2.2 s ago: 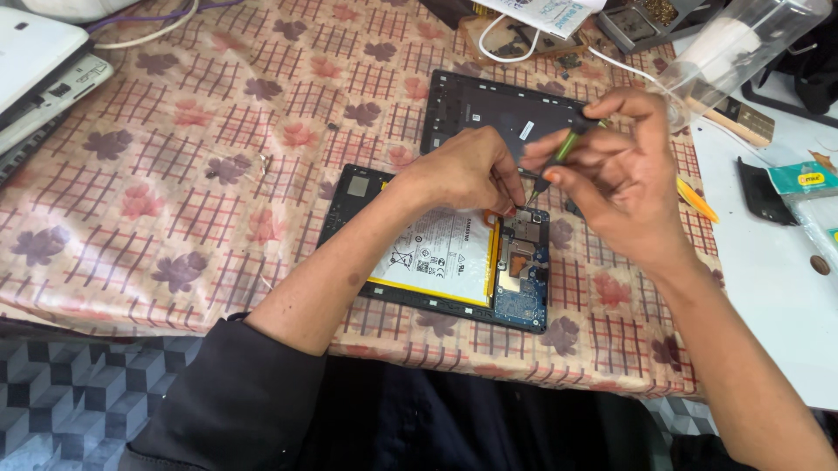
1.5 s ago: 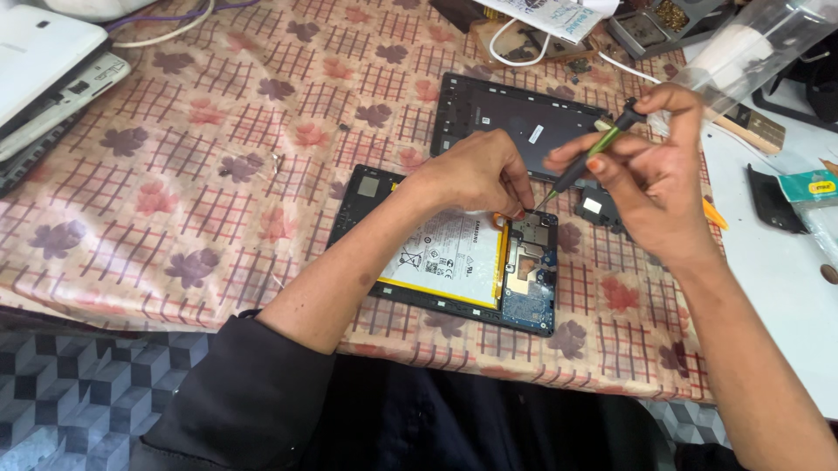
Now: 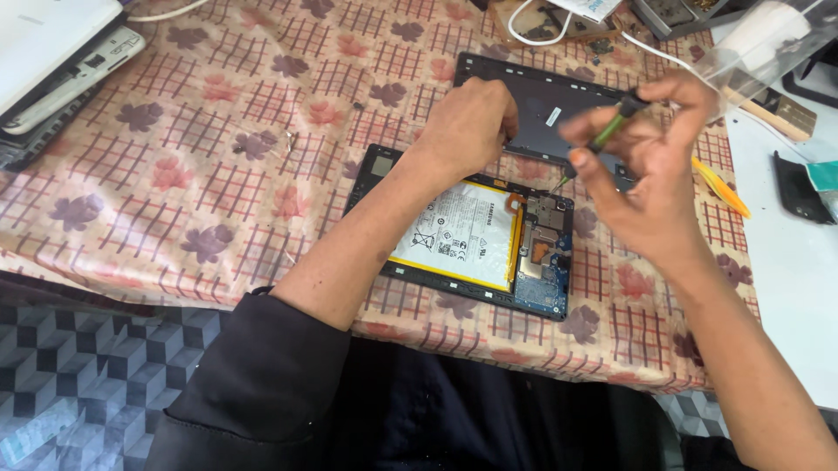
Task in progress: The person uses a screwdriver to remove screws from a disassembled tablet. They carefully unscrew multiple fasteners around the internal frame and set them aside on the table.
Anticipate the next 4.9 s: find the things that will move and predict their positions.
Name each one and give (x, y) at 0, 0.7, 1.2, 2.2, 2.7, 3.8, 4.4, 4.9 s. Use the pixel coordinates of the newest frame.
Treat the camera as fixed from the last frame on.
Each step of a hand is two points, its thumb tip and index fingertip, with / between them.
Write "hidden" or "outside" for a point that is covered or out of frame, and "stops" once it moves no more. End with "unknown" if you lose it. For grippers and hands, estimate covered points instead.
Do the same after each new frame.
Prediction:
green and black screwdriver: (598, 140) (603, 142) (624, 82) (647, 94) (625, 139) (614, 143) (618, 156) (614, 157)
left hand: (491, 130)/(507, 135) (485, 143)/(499, 135) (490, 131)/(498, 129) (511, 135)/(518, 139) (533, 190)/(537, 190) (532, 191)/(536, 191) (528, 190)/(531, 197) (531, 194)/(535, 192)
right hand: (578, 138)/(646, 81) (577, 156)/(651, 81) (602, 109)/(677, 38) (624, 117)/(704, 48) (605, 153)/(673, 95) (583, 180)/(662, 101) (606, 152)/(675, 115) (605, 159)/(665, 129)

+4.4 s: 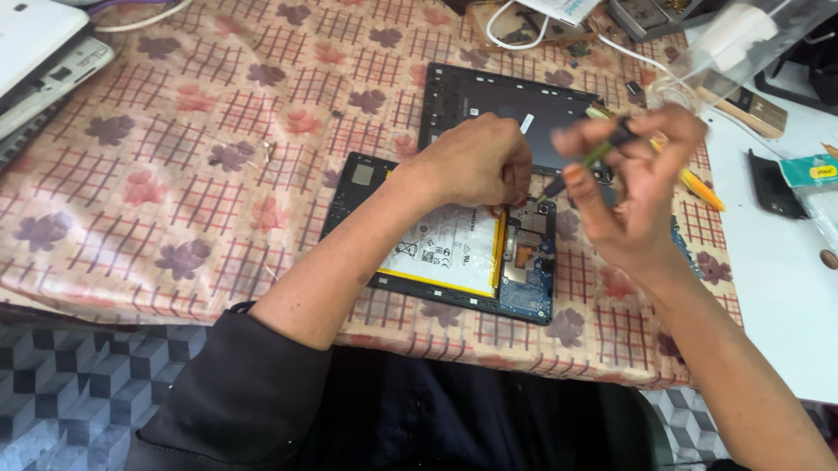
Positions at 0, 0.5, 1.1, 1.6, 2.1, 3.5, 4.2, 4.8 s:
green and black screwdriver: (589, 160) (586, 161) (601, 171) (571, 163) (586, 132) (573, 123) (597, 167) (591, 171)
left hand: (505, 194)/(508, 201) (508, 198)/(512, 196) (507, 196)/(510, 196) (494, 144)/(506, 142) (457, 135)/(462, 122) (451, 140)/(460, 119) (458, 132)/(460, 119) (460, 133)/(463, 122)
right hand: (578, 155)/(641, 118) (577, 163)/(633, 132) (571, 159)/(648, 118) (556, 189)/(609, 128) (569, 148)/(641, 88) (563, 134)/(626, 96) (593, 167)/(633, 123) (584, 178)/(626, 124)

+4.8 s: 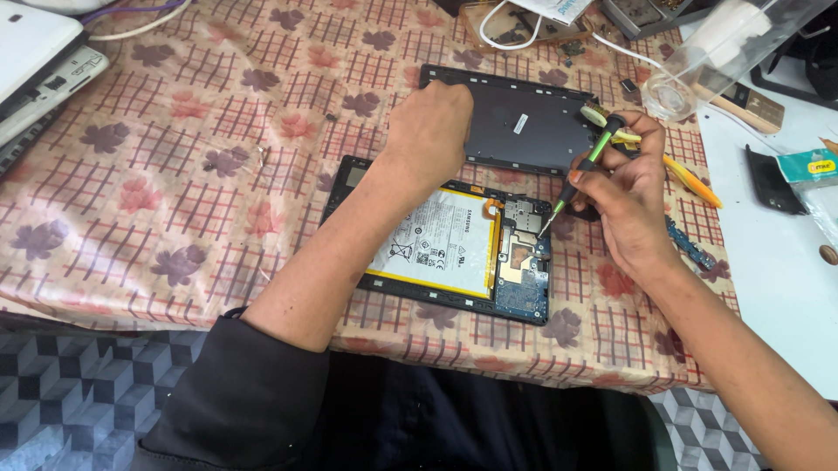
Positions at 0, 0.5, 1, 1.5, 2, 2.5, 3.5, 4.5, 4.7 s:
green and black screwdriver: (584, 169) (593, 167) (627, 151) (629, 147) (624, 149) (611, 181) (594, 191) (591, 185) (605, 187)
left hand: (454, 133)/(456, 122) (458, 143)/(465, 134) (549, 233)/(564, 218) (544, 231)/(549, 220) (538, 236)/(545, 223) (521, 223)/(533, 204) stops
right hand: (578, 176)/(618, 121) (588, 175)/(627, 119) (626, 156)/(680, 98) (619, 158)/(685, 98) (609, 166)/(681, 104) (589, 193)/(671, 141) (599, 204)/(646, 156) (582, 205)/(634, 160) (561, 199)/(660, 135)

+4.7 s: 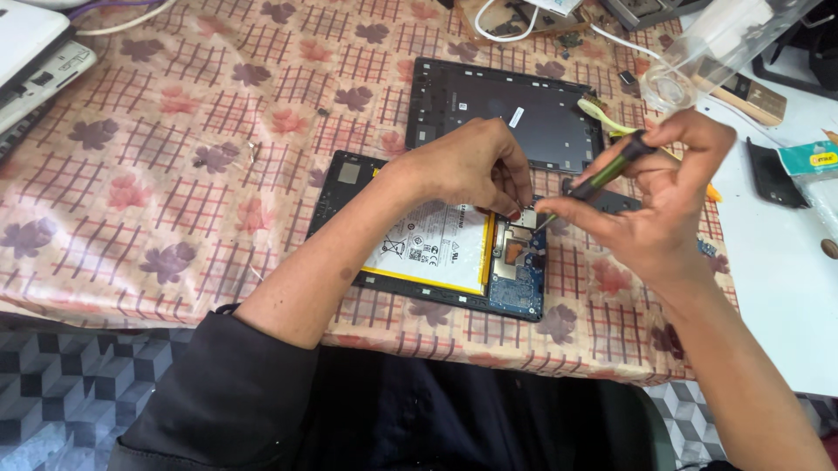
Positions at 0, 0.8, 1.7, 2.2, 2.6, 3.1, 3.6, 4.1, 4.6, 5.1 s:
green and black screwdriver: (598, 179) (592, 183) (578, 178) (674, 143) (648, 149) (648, 146) (651, 146) (653, 144) (722, 108) (725, 200)
opened tablet with exposed battery: (426, 235) (426, 235) (426, 235) (426, 235) (429, 232) (423, 254) (392, 291) (385, 268) (405, 272) (421, 257)
left hand: (510, 214)/(521, 200) (509, 216)/(520, 202) (509, 216)/(520, 200) (475, 290)/(560, 223) (466, 298)/(550, 248) (517, 309)/(541, 217) (489, 218)/(436, 140) (351, 183)/(330, 168) (479, 386)/(479, 250) (508, 361)/(520, 236)
right hand: (555, 191)/(654, 126) (573, 180)/(643, 139) (556, 191)/(623, 137) (699, 105)/(712, 84) (666, 118)/(671, 94) (668, 123)/(672, 98) (668, 130)/(674, 100) (667, 132)/(673, 100) (708, 112)/(684, 115) (702, 251)/(707, 223)

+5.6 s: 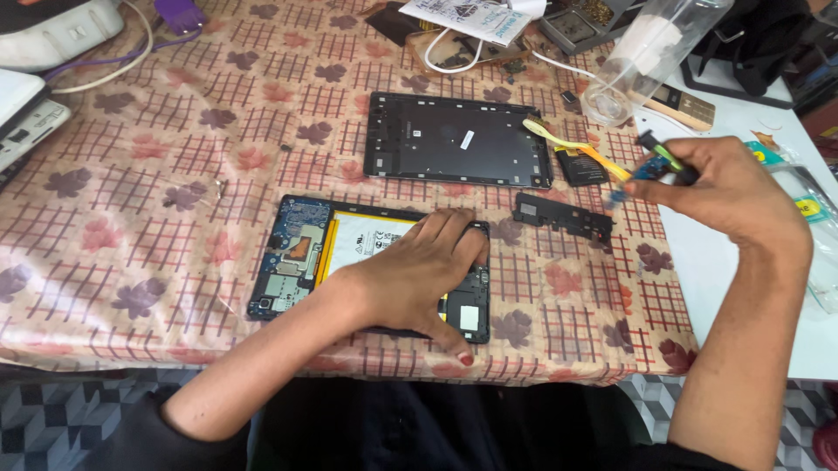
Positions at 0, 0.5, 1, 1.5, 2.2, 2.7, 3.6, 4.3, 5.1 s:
green and black screwdriver: (670, 160) (552, 201) (531, 195) (531, 188) (507, 200) (498, 203) (502, 204) (496, 208) (515, 184)
small blue circuit board: (638, 179) (515, 231) (499, 240) (490, 245) (473, 259) (474, 261) (478, 264) (475, 264) (472, 258)
left hand: (455, 362)/(470, 265) (496, 240)/(508, 207) (486, 250)/(502, 203) (478, 249)/(497, 196) (467, 261)/(479, 219) (469, 271)/(475, 235) (477, 288)/(482, 257) (472, 293)/(487, 264) (472, 273)/(465, 243)
right hand: (635, 195)/(642, 183) (532, 235)/(529, 233) (508, 229)/(510, 226) (503, 222)/(504, 217) (485, 232)/(484, 227) (485, 229)/(479, 213) (492, 235)/(481, 217) (485, 242)/(481, 218) (501, 207)/(493, 198)

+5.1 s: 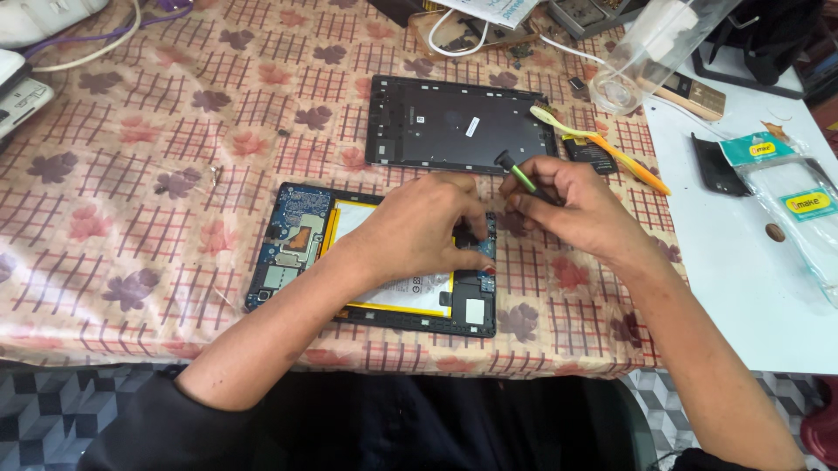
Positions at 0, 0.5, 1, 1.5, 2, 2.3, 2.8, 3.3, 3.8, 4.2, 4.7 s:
green and black screwdriver: (526, 181) (518, 195) (517, 195) (519, 197) stops
left hand: (482, 272)/(474, 241) (480, 274)/(478, 236) (478, 271)/(474, 240) (469, 255)/(471, 235) (459, 266)/(449, 261) (456, 282)/(460, 263) (460, 280)/(469, 272) (462, 279)/(466, 270) (456, 270)/(481, 251) (450, 274)/(467, 265) (452, 278)/(480, 265)
right hand: (511, 203)/(503, 194) (503, 217)/(503, 210) (501, 229)/(502, 216) (501, 230)/(515, 221) (497, 231)/(513, 223) (494, 230)/(514, 223) (497, 229)/(513, 221) (497, 229)/(515, 222) stops

